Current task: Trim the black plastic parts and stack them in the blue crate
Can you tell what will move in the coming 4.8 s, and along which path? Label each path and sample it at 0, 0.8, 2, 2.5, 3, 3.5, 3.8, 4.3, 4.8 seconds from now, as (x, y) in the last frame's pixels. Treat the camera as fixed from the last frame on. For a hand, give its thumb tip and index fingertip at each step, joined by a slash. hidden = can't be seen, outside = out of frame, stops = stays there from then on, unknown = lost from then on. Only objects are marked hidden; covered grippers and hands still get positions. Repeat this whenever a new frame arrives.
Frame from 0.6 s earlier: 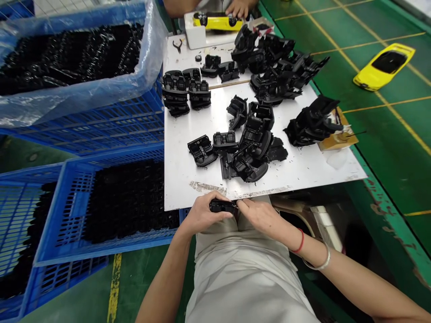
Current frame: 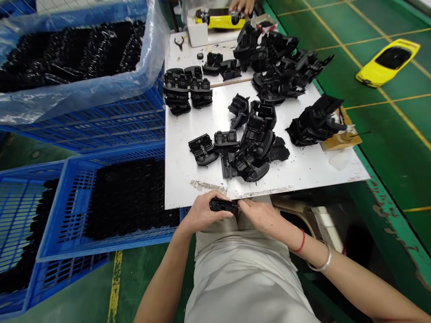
right hand: (249, 208)/(243, 212) (248, 208)/(241, 211) (241, 212)/(242, 216) (241, 213)/(247, 218) (238, 213)/(248, 218) (236, 213)/(247, 218) (237, 214)/(246, 218) (244, 212)/(250, 218) (245, 210)/(246, 215)

